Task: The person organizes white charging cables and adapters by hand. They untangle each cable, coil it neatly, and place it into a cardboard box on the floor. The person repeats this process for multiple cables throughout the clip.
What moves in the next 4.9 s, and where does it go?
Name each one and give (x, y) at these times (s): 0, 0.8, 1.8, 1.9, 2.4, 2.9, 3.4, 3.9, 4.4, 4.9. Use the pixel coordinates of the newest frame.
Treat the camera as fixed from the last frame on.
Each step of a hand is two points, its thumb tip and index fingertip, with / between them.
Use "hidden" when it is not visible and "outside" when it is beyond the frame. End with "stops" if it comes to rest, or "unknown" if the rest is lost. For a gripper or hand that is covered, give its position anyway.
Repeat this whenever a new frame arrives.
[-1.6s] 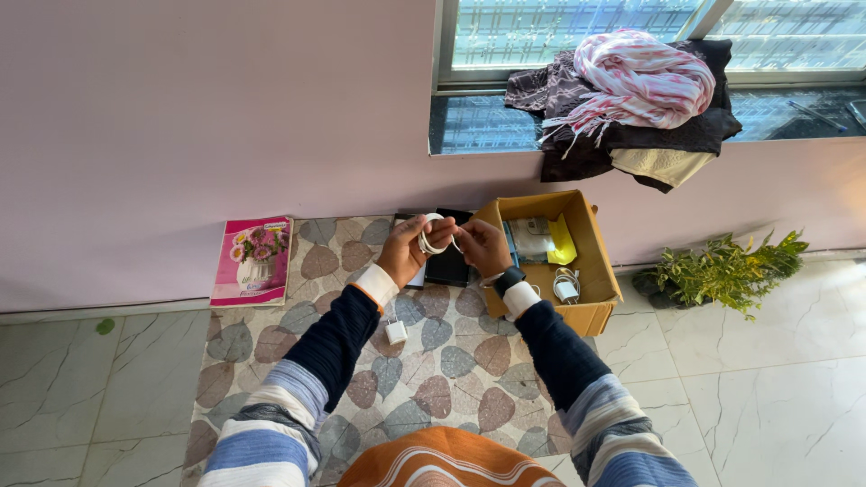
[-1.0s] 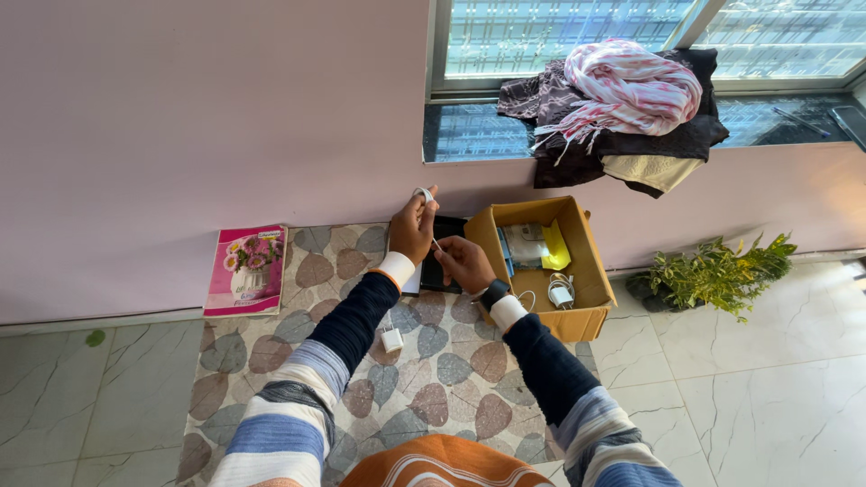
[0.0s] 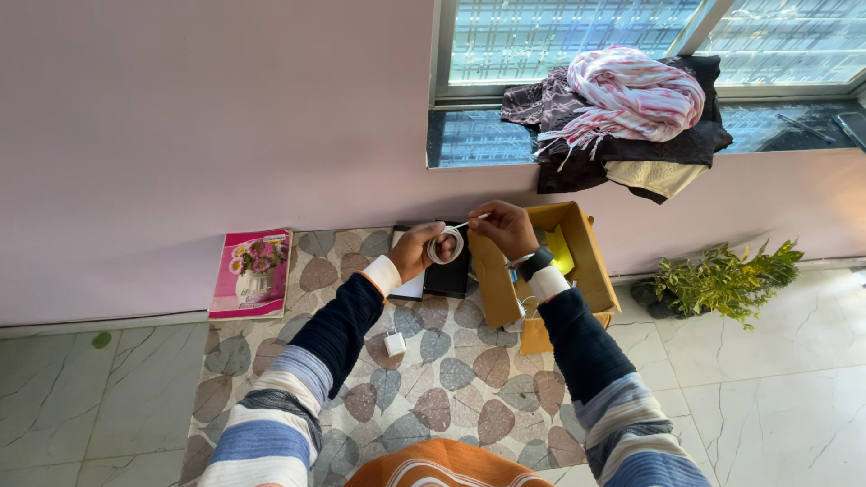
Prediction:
right hand: (475, 223)/(473, 215) (456, 238)/(460, 231) (454, 242)/(450, 240) (455, 244)/(449, 244) (449, 247)/(455, 245) (456, 247)/(459, 240) (451, 250)/(457, 239) (456, 250)/(465, 233) (457, 251)/(462, 245) (467, 248)/(470, 241)

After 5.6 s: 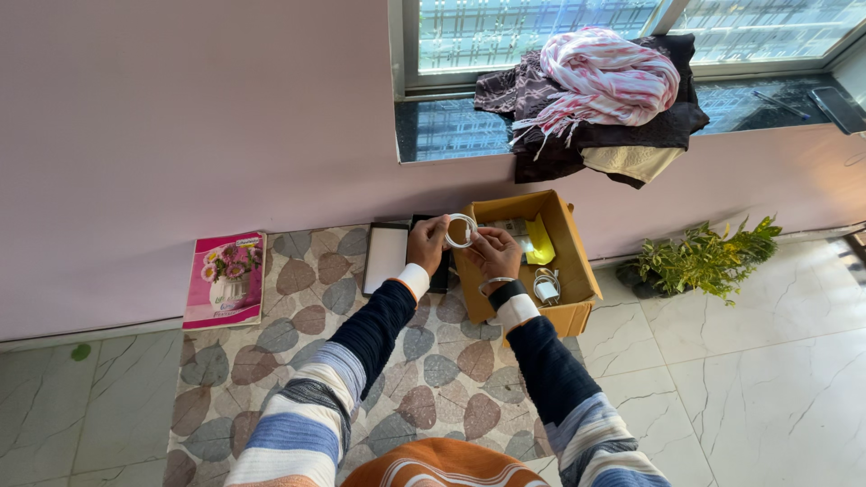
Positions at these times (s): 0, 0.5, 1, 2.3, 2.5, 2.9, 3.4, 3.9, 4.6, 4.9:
white coiled charging cable: (460, 230) (480, 225) (506, 219) (513, 269) stops
white power adapter: (545, 289) (545, 289) hidden hidden hidden hidden hidden (568, 210) hidden hidden
white charging cable: (544, 276) (544, 276) hidden hidden hidden hidden (542, 251) (565, 198) (436, 282) (399, 306)
left hand: (447, 218)/(447, 219) (470, 222)/(464, 215) (497, 219)/(493, 210) (502, 262)/(500, 259) (499, 256)/(498, 255) stops
right hand: (477, 233)/(479, 230) (498, 229)/(500, 225) (523, 220)/(524, 219) (533, 283)/(521, 258) (538, 284)/(526, 269) (538, 285)/(529, 276) (546, 253)/(543, 241) (572, 242)/(563, 210) (408, 358)/(400, 345) (410, 347)/(402, 341)

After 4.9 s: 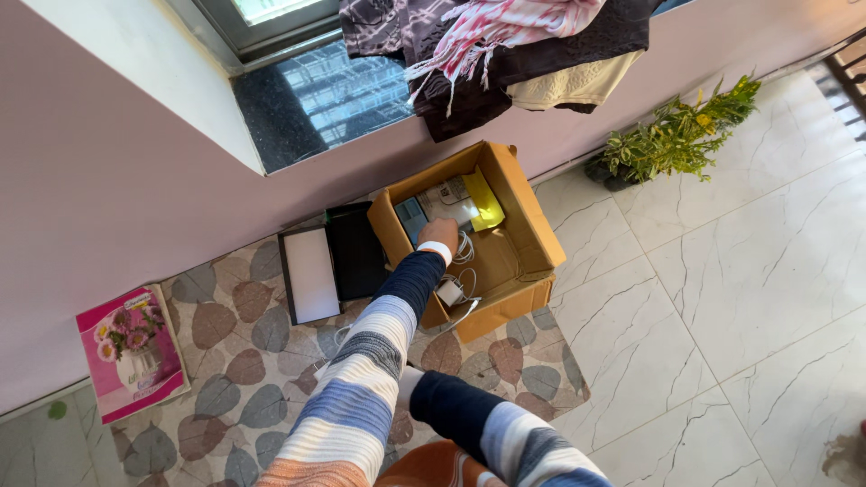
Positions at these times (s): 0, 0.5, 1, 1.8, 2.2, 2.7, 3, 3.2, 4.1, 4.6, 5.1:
white coiled charging cable: (463, 248) (468, 230) (466, 230) (477, 248) (492, 264) (501, 273) (500, 274) (497, 277) (489, 277) (481, 277) (481, 277)
left hand: (447, 234)/(449, 234) (457, 217)/(455, 217) (457, 215)/(460, 206) (468, 239)/(466, 232) (478, 254)/(478, 246) (485, 262)/(482, 251) (494, 257)/(486, 251) (498, 248)/(489, 242) (298, 358)/(296, 359) (297, 353)/(298, 351) (289, 360)/(287, 355)
right hand: (360, 396)/(350, 387) (469, 214)/(477, 204) (479, 214)/(479, 208) (486, 234)/(482, 228) (495, 246)/(490, 243) (505, 262)/(499, 256) (501, 259)/(497, 251) (496, 260)/(491, 252) (492, 259)/(490, 254) (488, 255)/(484, 250) (367, 268)/(364, 260)

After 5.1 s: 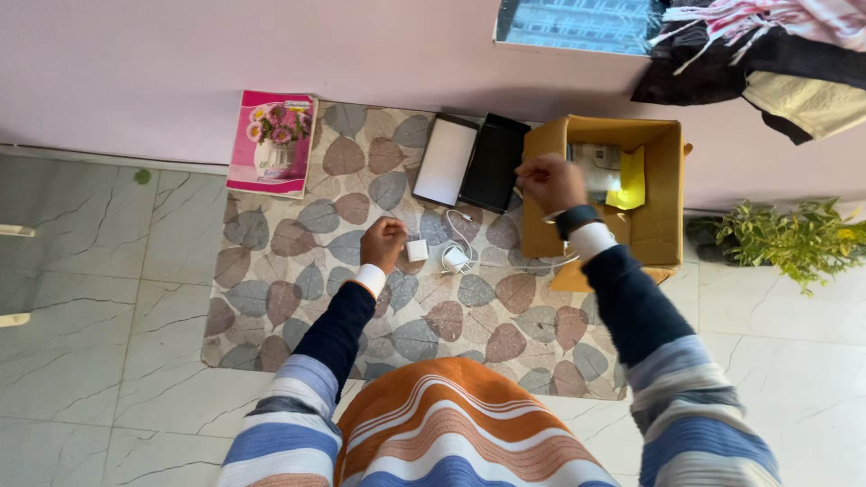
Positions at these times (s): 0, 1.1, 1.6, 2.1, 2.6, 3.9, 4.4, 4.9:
white power adapter: (417, 250) (457, 195) (597, 167) (612, 199) (596, 239) (615, 258) stops
white charging cable: (459, 241) (459, 241) (459, 241) (459, 241) (459, 241) (459, 241) (467, 246) (504, 234)
left hand: (404, 231)/(402, 228) (453, 192)/(451, 183) (592, 159)/(589, 147) (605, 195)/(602, 188) (591, 231)/(585, 227) (624, 204)/(622, 199) (465, 226)/(464, 224) (519, 241)/(514, 239)
right hand: (524, 181)/(525, 174) (465, 193)/(467, 182) (606, 159)/(608, 151) (615, 200)/(615, 190) (600, 238)/(600, 228) (617, 216)/(624, 206) (577, 245)/(576, 240) (522, 204)/(519, 196)

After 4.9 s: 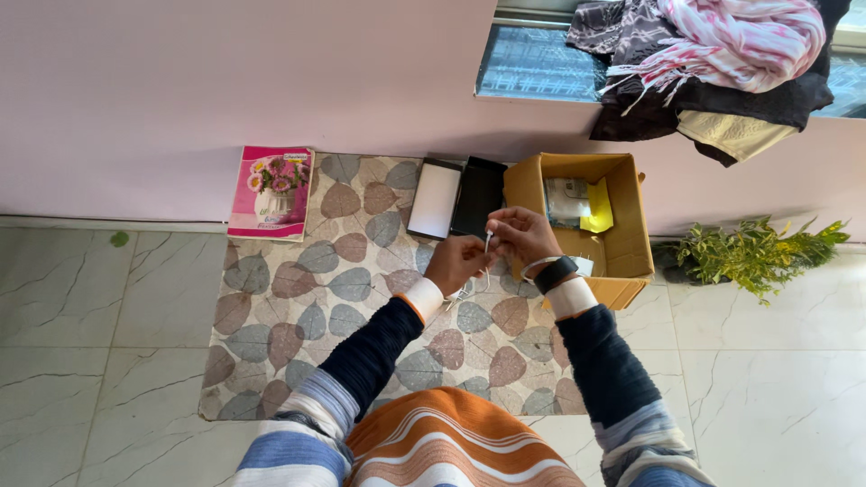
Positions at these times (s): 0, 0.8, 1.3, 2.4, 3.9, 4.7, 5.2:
white charging cable: (482, 257) (470, 198) (473, 188) (486, 188) (477, 180) (477, 182) (460, 173)
left hand: (496, 255)/(492, 256) (459, 193)/(454, 207) (473, 157)/(482, 156) (483, 180)/(480, 185) (482, 177)/(479, 175) (479, 169)/(487, 177) (468, 155)/(471, 161)
right hand: (495, 223)/(491, 218) (481, 200)/(476, 197) (470, 196)/(463, 196) (492, 185)/(495, 185) (481, 195)/(476, 193) (494, 180)/(487, 178) (460, 214)/(454, 214)

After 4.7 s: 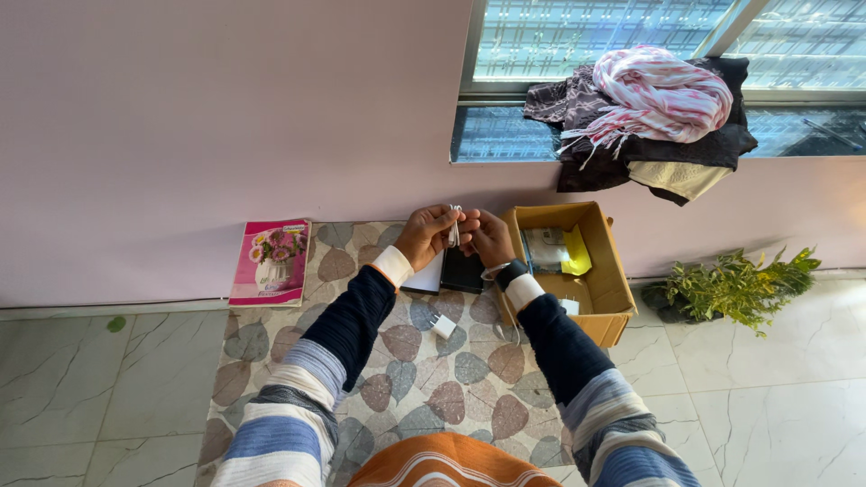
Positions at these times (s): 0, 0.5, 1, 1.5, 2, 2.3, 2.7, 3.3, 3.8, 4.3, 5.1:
white charging cable: (455, 226) (439, 220) (449, 236) (458, 238) (444, 241) (441, 234) (439, 226) (451, 245) (439, 229) (446, 223) (451, 245)
left hand: (451, 210)/(459, 216) (442, 201)/(446, 206) (448, 231)/(442, 236) (454, 234)/(451, 250) (439, 221)/(447, 226) (441, 218)/(448, 220) (453, 231)/(449, 231) (448, 238)/(445, 250) (418, 209)/(429, 221) (446, 217)/(449, 217) (441, 240)/(436, 248)
right hand: (467, 221)/(462, 221) (442, 253)/(438, 254) (461, 239)/(459, 238) (475, 225)/(479, 227) (462, 247)/(455, 249) (450, 260)/(441, 255) (446, 261)/(446, 265) (458, 245)/(459, 246) (476, 241)/(470, 244) (446, 268)/(441, 260) (471, 231)/(457, 245)

